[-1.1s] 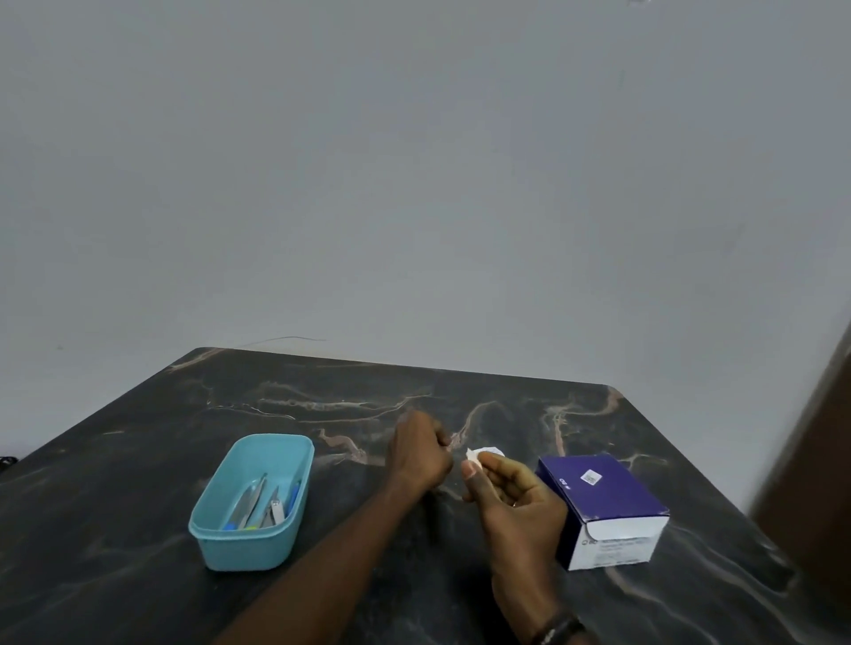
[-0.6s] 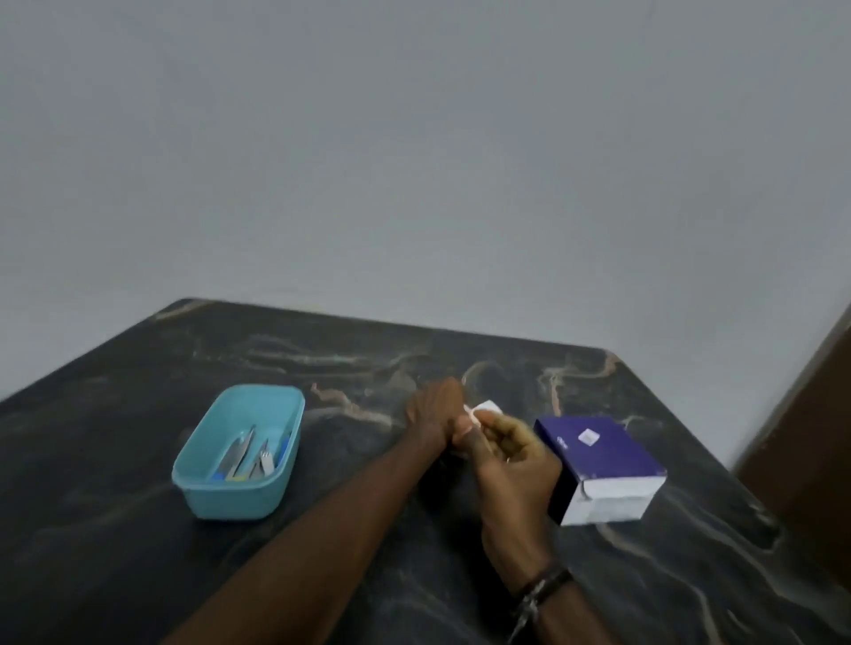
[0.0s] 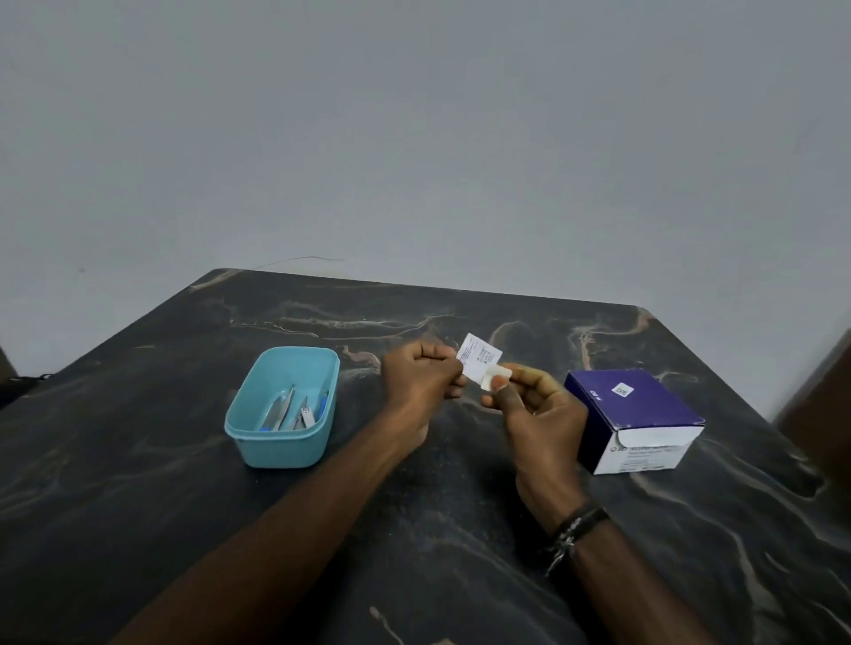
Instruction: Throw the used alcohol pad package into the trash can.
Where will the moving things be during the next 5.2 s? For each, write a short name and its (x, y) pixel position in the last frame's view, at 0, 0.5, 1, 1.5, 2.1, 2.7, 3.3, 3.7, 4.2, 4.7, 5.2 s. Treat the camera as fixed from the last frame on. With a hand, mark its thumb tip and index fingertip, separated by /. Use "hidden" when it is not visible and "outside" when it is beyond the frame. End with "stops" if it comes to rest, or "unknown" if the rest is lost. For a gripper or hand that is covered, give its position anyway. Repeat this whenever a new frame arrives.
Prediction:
white printed alcohol pad package: (477, 356) (467, 387) (462, 395) (464, 396) (456, 396) (459, 397) (459, 399) (466, 394) (463, 407) (454, 384) (436, 328)
small white alcohol pad: (496, 376) (476, 390) hidden hidden hidden hidden hidden hidden hidden hidden hidden
left hand: (458, 368)/(456, 358) (464, 399)/(466, 385) (468, 398)/(471, 395) (459, 397)/(458, 387) (462, 402)/(455, 378) (459, 389)/(447, 366) (457, 397)/(456, 386) (458, 399)/(462, 390) (455, 405)/(458, 408) (442, 383)/(443, 378) (423, 320)/(426, 320)
right hand: (496, 378)/(500, 367) (484, 387)/(482, 379) (469, 398)/(476, 387) (469, 399)/(469, 388) (474, 396)/(458, 393) (464, 404)/(466, 398) (455, 403)/(453, 386) (468, 398)/(463, 397) (464, 406)/(465, 410) (463, 384)/(462, 383) (444, 317)/(446, 324)

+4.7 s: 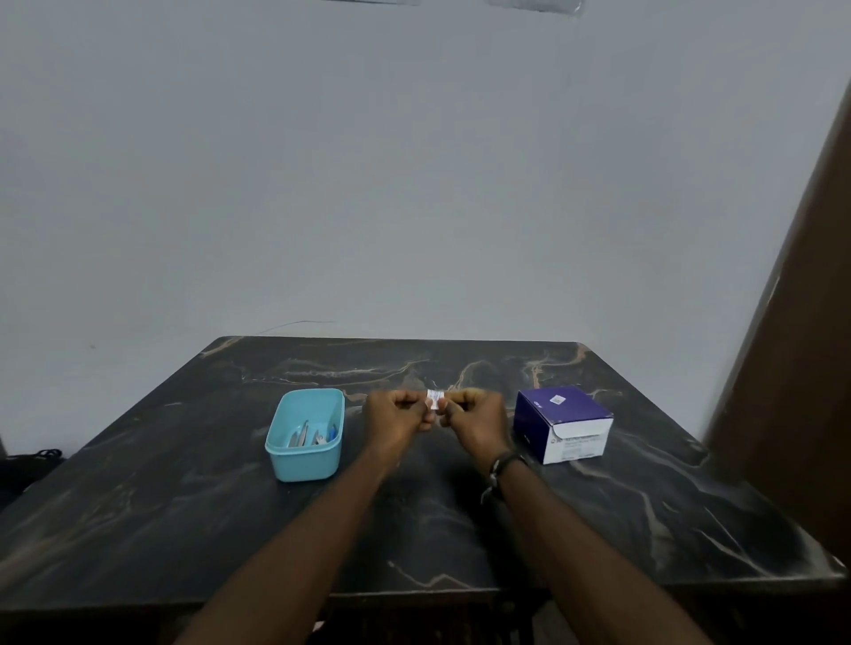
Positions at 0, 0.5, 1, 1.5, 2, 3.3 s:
white printed alcohol pad package: (435, 399) (421, 352) (454, 369) (751, 428) outside outside
left hand: (426, 404)/(426, 401) (411, 355)/(412, 355) (441, 374)/(442, 370) (728, 430)/(750, 440) outside outside
right hand: (441, 403)/(440, 402) (424, 352)/(426, 357) (460, 369)/(460, 373) (764, 432)/(760, 435) outside outside

